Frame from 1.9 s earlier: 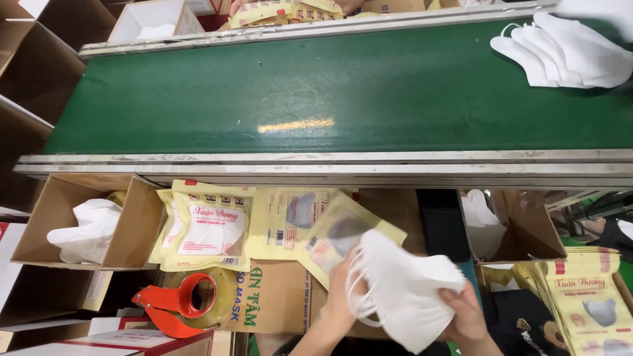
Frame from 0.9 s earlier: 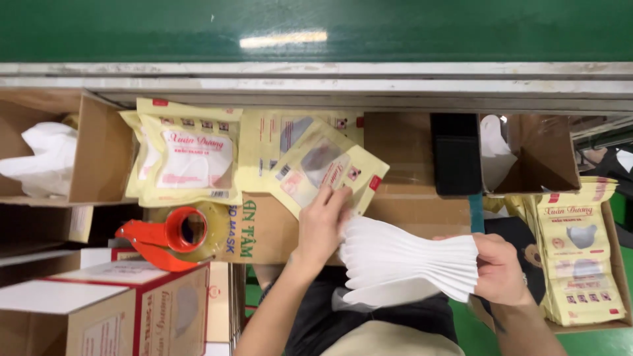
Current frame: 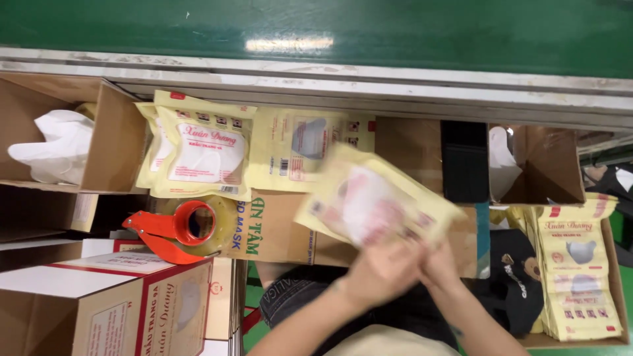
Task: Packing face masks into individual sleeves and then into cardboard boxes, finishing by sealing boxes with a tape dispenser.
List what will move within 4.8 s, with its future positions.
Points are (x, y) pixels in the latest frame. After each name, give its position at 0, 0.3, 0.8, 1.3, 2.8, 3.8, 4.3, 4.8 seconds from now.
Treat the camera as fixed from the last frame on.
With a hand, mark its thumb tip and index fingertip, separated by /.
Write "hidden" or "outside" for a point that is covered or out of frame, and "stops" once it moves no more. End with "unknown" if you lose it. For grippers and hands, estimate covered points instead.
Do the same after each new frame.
yellow mask sleeve: (378, 206) (381, 261) (360, 248) (357, 233) (209, 158) stops
stack of white face masks: outside outside outside outside (407, 229) (414, 215) (462, 217) (403, 257)
yellow mask sleeve: (309, 148) (309, 148) (309, 148) (309, 148) (309, 148) (309, 148) (306, 156) (351, 178)
left hand: (412, 264)/(419, 237) (403, 273)/(395, 217) (357, 246)/(356, 238) (342, 266)/(314, 225) (374, 235)/(373, 200) (404, 230)/(392, 198) (367, 157)/(347, 144) (366, 209)/(364, 197)
right hand: (418, 223)/(406, 220) (397, 264)/(402, 233) (377, 240)/(375, 232) (400, 224)/(390, 218) (430, 251)/(427, 193) (445, 247)/(445, 216) (491, 241)/(492, 215) (434, 245)/(426, 222)

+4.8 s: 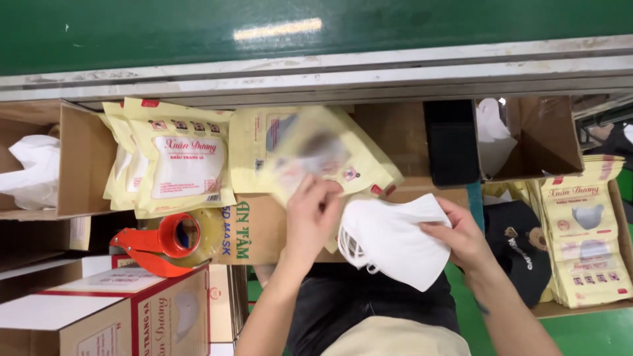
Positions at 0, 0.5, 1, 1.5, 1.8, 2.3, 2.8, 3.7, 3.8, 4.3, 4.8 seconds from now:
stack of white face masks: (396, 239) (365, 209) hidden hidden hidden hidden hidden hidden hidden hidden hidden
yellow mask sleeve: (326, 168) (373, 203) (318, 253) (305, 279) (312, 280) (307, 257) (203, 183) (189, 177) (194, 175) (108, 208) outside
yellow mask sleeve: hidden (318, 151) (331, 170) (294, 156) stops
bunch of filled yellow mask sleeves: (127, 160) (127, 160) (127, 160) (127, 160) (127, 160) (127, 160) (127, 160) (169, 166) (177, 161) (33, 205) outside
left hand: (348, 198)/(344, 186) (408, 260)/(415, 234) (304, 262)/(297, 245) (297, 285)/(293, 276) (309, 273)/(306, 266) (287, 275)/(272, 250) (204, 191)/(161, 157) (215, 155)/(139, 129) (216, 158)/(144, 129) (79, 241)/outside outside/(65, 341)
right hand: (426, 226)/(416, 202) (415, 216)/(406, 206) (375, 221)/(374, 195) (334, 248)/(323, 218) (333, 261)/(325, 253) (363, 216)/(351, 212) (251, 220)/(241, 183) (220, 214)/(207, 173) (222, 211)/(210, 173) (295, 203)/(285, 169) (352, 209)/(339, 189)

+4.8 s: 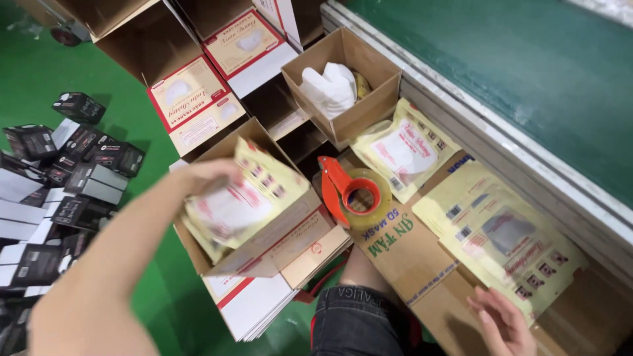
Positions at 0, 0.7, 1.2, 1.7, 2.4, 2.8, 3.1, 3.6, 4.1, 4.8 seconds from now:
yellow mask sleeve: (242, 198) (275, 209) (267, 211) (255, 208) hidden hidden hidden hidden hidden hidden
bunch of filled yellow mask sleeves: (242, 203) (277, 210) (267, 215) (252, 212) hidden hidden hidden hidden hidden hidden
filled yellow mask sleeve: (405, 148) (405, 148) (405, 148) (415, 160) (246, 208) (265, 203) (276, 199) (317, 183) (317, 183) hidden
left hand: (240, 186)/(257, 177) (286, 211)/(280, 200) (282, 199)/(271, 183) (423, 158)/(402, 135) (249, 196)/(255, 197) (272, 199)/(263, 182) (289, 200)/(292, 195) (353, 244)/(351, 211) (473, 282)/(480, 253) (467, 278)/(476, 251)
right hand: (487, 317)/(493, 293) (505, 289)/(508, 272) (488, 289)/(489, 265) (512, 331)/(519, 308) (507, 326)/(509, 308) (516, 341)/(520, 322) (511, 342)/(515, 324) (514, 326)/(539, 311) (491, 298)/(516, 278) (533, 299)/(558, 295)

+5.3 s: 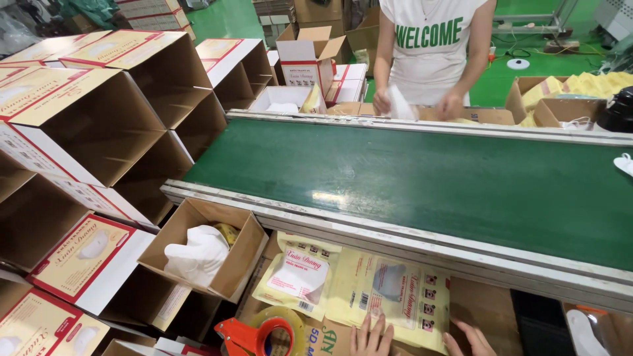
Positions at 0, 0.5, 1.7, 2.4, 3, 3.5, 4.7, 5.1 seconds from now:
stack of white face masks: (625, 165) (625, 165) (625, 165) (625, 165) (528, 177) outside outside outside
left hand: (399, 347)/(388, 324) outside/(391, 326) outside/(391, 327) outside/(386, 330) (393, 338)/(382, 313) outside/(434, 351) outside (438, 314)/(432, 303)
right hand: (444, 333)/(454, 319) (447, 338)/(457, 322) (447, 340)/(457, 323) (473, 242)/(481, 218) (524, 205)/(524, 182) unknown

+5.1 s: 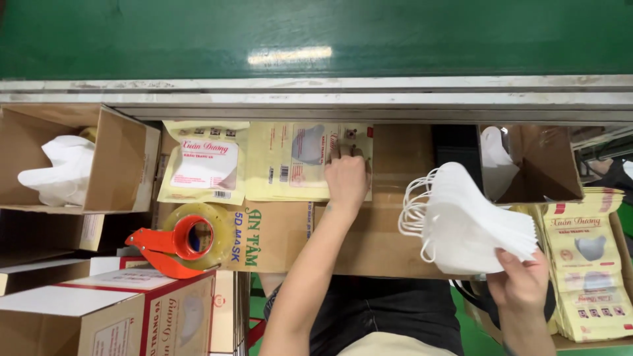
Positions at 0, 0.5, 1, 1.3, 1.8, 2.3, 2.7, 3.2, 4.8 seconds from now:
yellow mask sleeve: (309, 158) (309, 160) (349, 182) (340, 190) (387, 262) (378, 259) (377, 239) (200, 167) (193, 169)
stack of white face masks: (473, 222) (459, 227) (405, 257) (399, 258) hidden hidden hidden hidden hidden
left hand: (361, 169)/(355, 160) (373, 151)/(349, 139) (360, 216)/(359, 204) (367, 238)/(373, 217) (411, 269)/(406, 229) (380, 251)/(373, 247) (368, 262)/(348, 216) (191, 173)/(166, 155) (359, 235)/(355, 234)
right hand: (504, 252)/(502, 229) (491, 249)/(486, 222) (439, 249)/(430, 223) (421, 258)/(416, 236) (402, 270)/(401, 249) (397, 249)/(394, 238) (429, 232)/(424, 224) (419, 245)/(426, 203) unknown

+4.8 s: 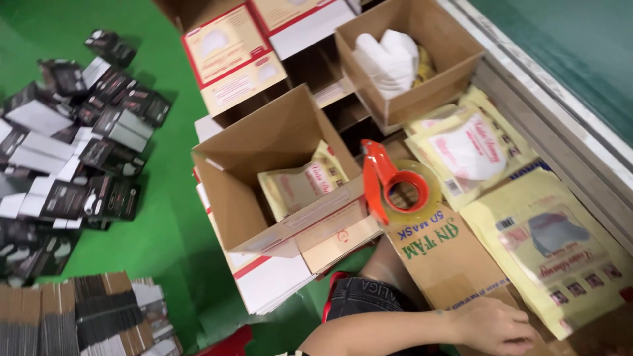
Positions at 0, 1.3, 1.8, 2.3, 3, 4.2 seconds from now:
left hand: (528, 345)/(521, 338) (521, 324)/(521, 325) (519, 328)/(530, 323) (520, 335)/(511, 328) (531, 336)/(532, 332) (572, 322)/(585, 296)

